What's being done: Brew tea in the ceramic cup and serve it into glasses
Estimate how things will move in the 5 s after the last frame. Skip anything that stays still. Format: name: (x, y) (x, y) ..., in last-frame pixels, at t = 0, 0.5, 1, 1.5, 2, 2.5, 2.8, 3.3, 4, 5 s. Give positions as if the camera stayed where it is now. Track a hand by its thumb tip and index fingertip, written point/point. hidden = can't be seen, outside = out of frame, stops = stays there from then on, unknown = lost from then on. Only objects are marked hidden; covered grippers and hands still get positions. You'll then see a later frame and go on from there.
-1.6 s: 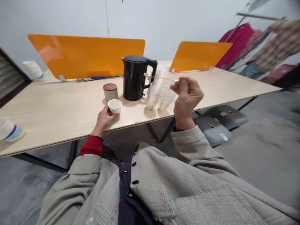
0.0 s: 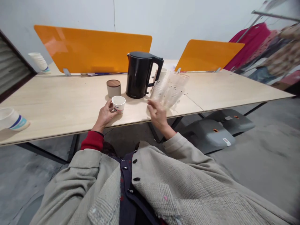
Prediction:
left hand: (121, 112)/(116, 100) (111, 112)/(111, 107) stops
right hand: (149, 104)/(147, 100) (126, 111)/(126, 105) stops

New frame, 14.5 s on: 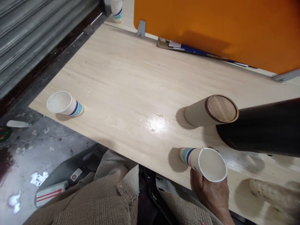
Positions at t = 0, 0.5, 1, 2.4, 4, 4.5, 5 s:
white paper cup with blue stripes: (204, 162) (204, 162) (204, 162) (194, 161) (124, 73) (102, 53) (90, 43)

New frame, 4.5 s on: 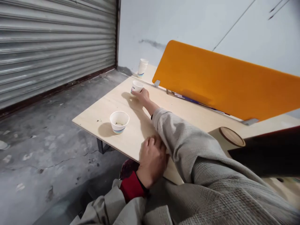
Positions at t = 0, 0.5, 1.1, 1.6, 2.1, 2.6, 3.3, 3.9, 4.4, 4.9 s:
white paper cup with blue stripes: (143, 91) (127, 84) (125, 83) (124, 82) (125, 80) stops
white paper cup with blue stripes: (120, 122) (120, 122) (120, 122) (120, 122) (120, 122) (118, 117) (118, 88) (118, 87) (118, 86) (119, 83)
left hand: (166, 153)/(165, 147) (164, 154)/(171, 142) (162, 153)/(170, 136) (163, 152)/(169, 140) (170, 154)/(164, 146) (168, 155)/(164, 146) (166, 151)/(168, 147) (166, 150)/(170, 144) (165, 153)/(170, 140) (168, 154)/(166, 148)

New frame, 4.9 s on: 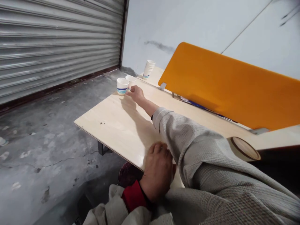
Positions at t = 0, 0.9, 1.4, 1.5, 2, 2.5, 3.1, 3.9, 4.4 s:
clear plastic cup: hidden hidden hidden hidden outside hidden (234, 175) (225, 174) (225, 174)
gray ceramic canister with wooden lid: (242, 149) (242, 149) (242, 149) (242, 149) (242, 149) (242, 149) (242, 149) (242, 149) (224, 140)
left hand: (174, 163)/(172, 155) (170, 152)/(164, 143) (169, 149)/(162, 140) (170, 150)/(162, 139) (172, 151)/(162, 139) (170, 150)/(162, 140) (168, 150)/(163, 141) stops
right hand: (125, 92)/(129, 89) outside outside outside outside unknown

